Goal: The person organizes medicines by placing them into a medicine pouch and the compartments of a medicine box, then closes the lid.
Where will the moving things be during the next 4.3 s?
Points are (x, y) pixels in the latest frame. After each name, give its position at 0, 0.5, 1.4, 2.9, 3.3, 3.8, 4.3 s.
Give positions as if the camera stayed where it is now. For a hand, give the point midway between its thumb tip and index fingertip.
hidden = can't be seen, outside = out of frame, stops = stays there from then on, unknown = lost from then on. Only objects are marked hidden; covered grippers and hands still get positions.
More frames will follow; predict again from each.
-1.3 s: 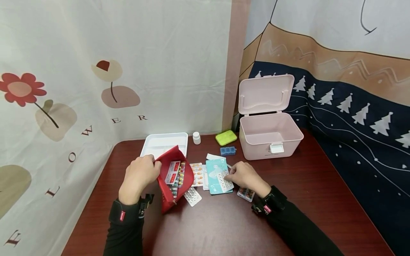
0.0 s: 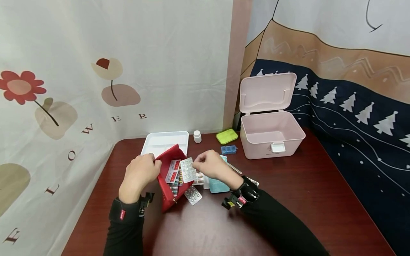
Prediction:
silver blister pack of small tablets: (188, 170) (172, 180) (173, 186) hidden hidden hidden hidden
blister pack of red and dark capsules: (252, 182) (252, 182) (252, 182) (248, 190) (248, 188) (244, 186) (240, 183)
right hand: (194, 168) (178, 178) (176, 183) (259, 191) (257, 188) (254, 183) (249, 178)

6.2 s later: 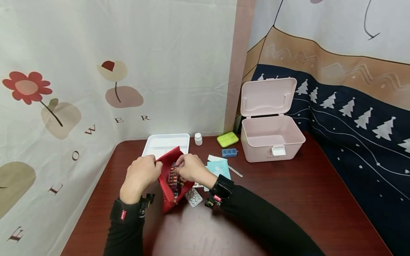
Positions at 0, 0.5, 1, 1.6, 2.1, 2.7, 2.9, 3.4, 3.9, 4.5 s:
teal sachet: (220, 171) (220, 171) (220, 171) (220, 171) (221, 178) (219, 177) (219, 176) (220, 173) (208, 169) (181, 170)
right hand: (176, 170) (174, 173) (185, 168) (219, 159) (230, 173) (228, 173) (227, 172) (225, 168) (212, 164) (184, 166)

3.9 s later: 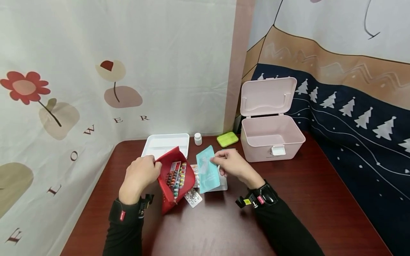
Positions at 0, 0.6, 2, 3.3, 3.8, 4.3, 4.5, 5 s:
teal sachet: (208, 169) (180, 170) (175, 176) stops
white square dressing packet: (220, 184) (220, 184) (220, 184) (216, 178) (215, 177) (216, 171) (214, 170) (208, 166)
right hand: (212, 164) (184, 166) (186, 173) (227, 176) (226, 174) (225, 168) (225, 167) (219, 163)

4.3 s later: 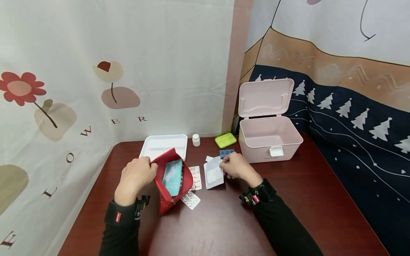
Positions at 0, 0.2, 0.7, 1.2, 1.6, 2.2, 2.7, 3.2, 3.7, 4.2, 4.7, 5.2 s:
white square dressing packet: (214, 173) (213, 172) (206, 167) (193, 170) (180, 169) (170, 176) stops
right hand: (224, 169) (223, 168) (217, 164) (204, 166) (190, 165) (178, 176) (181, 173) (204, 162) (225, 160) (230, 167) (230, 171) (232, 172)

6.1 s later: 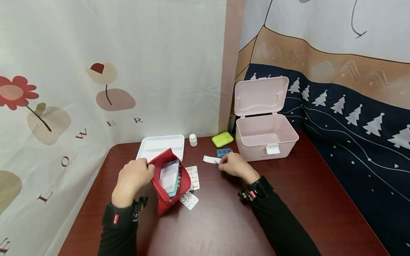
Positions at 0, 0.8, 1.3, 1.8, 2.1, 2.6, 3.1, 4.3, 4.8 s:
thin wrapped cotton swab: (217, 163) (187, 164) (181, 176) hidden hidden hidden hidden hidden hidden
right hand: (221, 169) (188, 168) (182, 178) (181, 181) (185, 177) (206, 163) (221, 162) (223, 169) (224, 169)

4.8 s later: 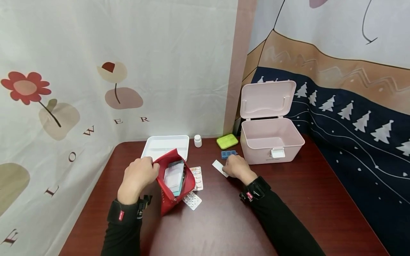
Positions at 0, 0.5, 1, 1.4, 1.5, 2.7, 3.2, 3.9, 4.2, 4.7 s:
white wrapped adhesive bandage: (220, 169) (202, 163) (176, 171) (173, 169) (172, 167) (167, 173) stops
blister pack of orange pills: (197, 178) (197, 178) (197, 178) (197, 178) (197, 178) (197, 178) (199, 179) (207, 178) (211, 177) (211, 175)
right hand: (228, 171) (207, 167) (185, 176) (180, 173) (178, 173) (203, 170) (204, 180) (214, 180) (215, 177) (213, 181)

